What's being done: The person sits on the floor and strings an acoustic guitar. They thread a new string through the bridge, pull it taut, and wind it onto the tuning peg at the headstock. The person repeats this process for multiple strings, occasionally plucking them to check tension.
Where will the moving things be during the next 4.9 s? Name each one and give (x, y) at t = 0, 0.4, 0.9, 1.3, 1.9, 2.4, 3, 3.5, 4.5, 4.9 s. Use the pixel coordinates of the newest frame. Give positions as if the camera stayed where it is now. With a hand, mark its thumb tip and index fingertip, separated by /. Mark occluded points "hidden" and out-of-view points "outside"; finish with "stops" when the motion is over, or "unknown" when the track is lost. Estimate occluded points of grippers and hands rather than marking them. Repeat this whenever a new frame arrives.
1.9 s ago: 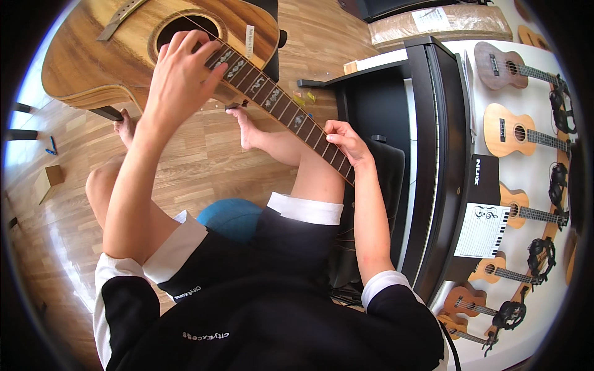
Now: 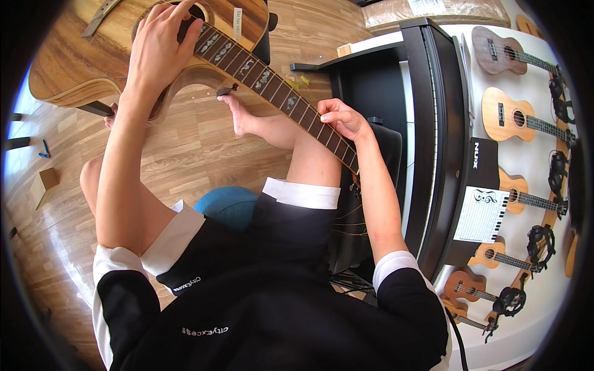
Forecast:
left hand: (199, 18)/outside (194, 15)/outside (198, 13)/outside (198, 11)/outside (200, 16)/outside (200, 15)/outside (192, 15)/outside (188, 14)/outside (185, 19)/(185, 0) (184, 21)/(187, 7)

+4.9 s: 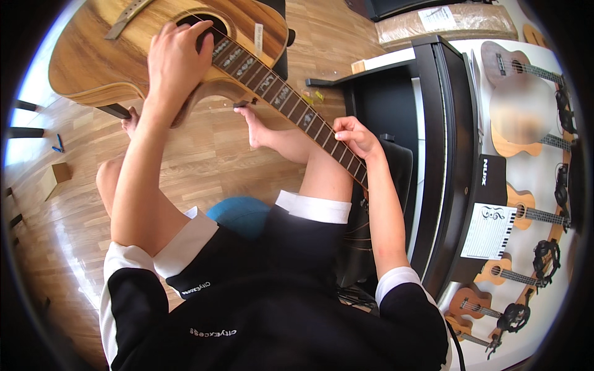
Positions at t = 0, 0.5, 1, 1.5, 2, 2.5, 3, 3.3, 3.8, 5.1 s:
wooden acoustic guitar: (213, 46) (201, 40) (201, 40) (203, 40) (203, 40) (204, 42) (208, 40) stops
left hand: (207, 33)/(210, 20) (215, 36)/(210, 38) (216, 40)/(208, 46) (214, 38)/(213, 22) (216, 37)/(214, 24) (215, 36)/(214, 21) (216, 37)/(213, 26) (215, 33)/(209, 35) (214, 34)/(209, 28) (213, 32)/(207, 28)

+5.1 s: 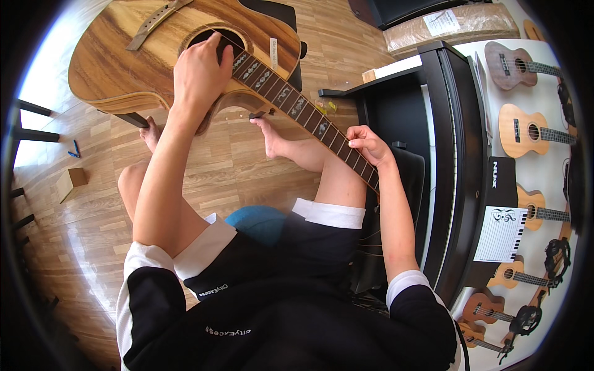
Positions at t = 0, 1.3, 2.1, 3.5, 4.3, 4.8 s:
left hand: (231, 47)/(224, 43) (210, 41)/(194, 45) (357, 218)/(359, 214) (361, 216)/(360, 210) (367, 216)/(366, 213) (366, 222)/(371, 214)
right hand: (350, 145)/(352, 143) (365, 226)/(371, 212) (366, 248)/(366, 245) (375, 236)/(370, 236) (373, 234)/(370, 233) (370, 233)/(368, 232)

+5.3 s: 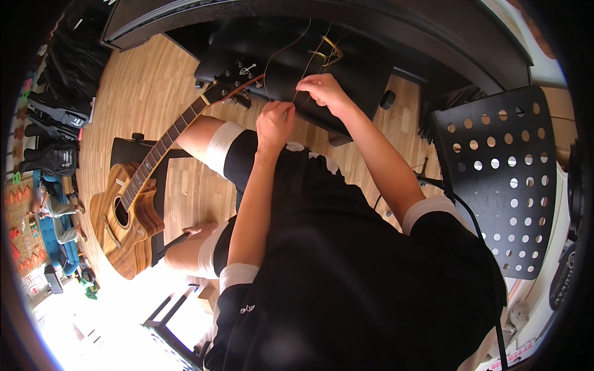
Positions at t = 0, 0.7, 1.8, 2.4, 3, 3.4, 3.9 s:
loose bronze guitar string: (304, 72) (290, 121) (245, 199) (246, 175) (184, 205) (142, 167) (158, 160)
left hand: (291, 107)/(290, 104) (267, 180)/(267, 184) (210, 348)/(208, 342) (172, 272)/(176, 265) (116, 261)/(117, 257) (111, 250)/(112, 252) (116, 234)/(117, 238)
right hand: (300, 87)/(298, 89) (311, 43)/(306, 49) (302, 51)/(302, 57) (260, 61)/(258, 62) (250, 69)/(243, 70) (217, 68)/(220, 65) (242, 81)/(248, 74)

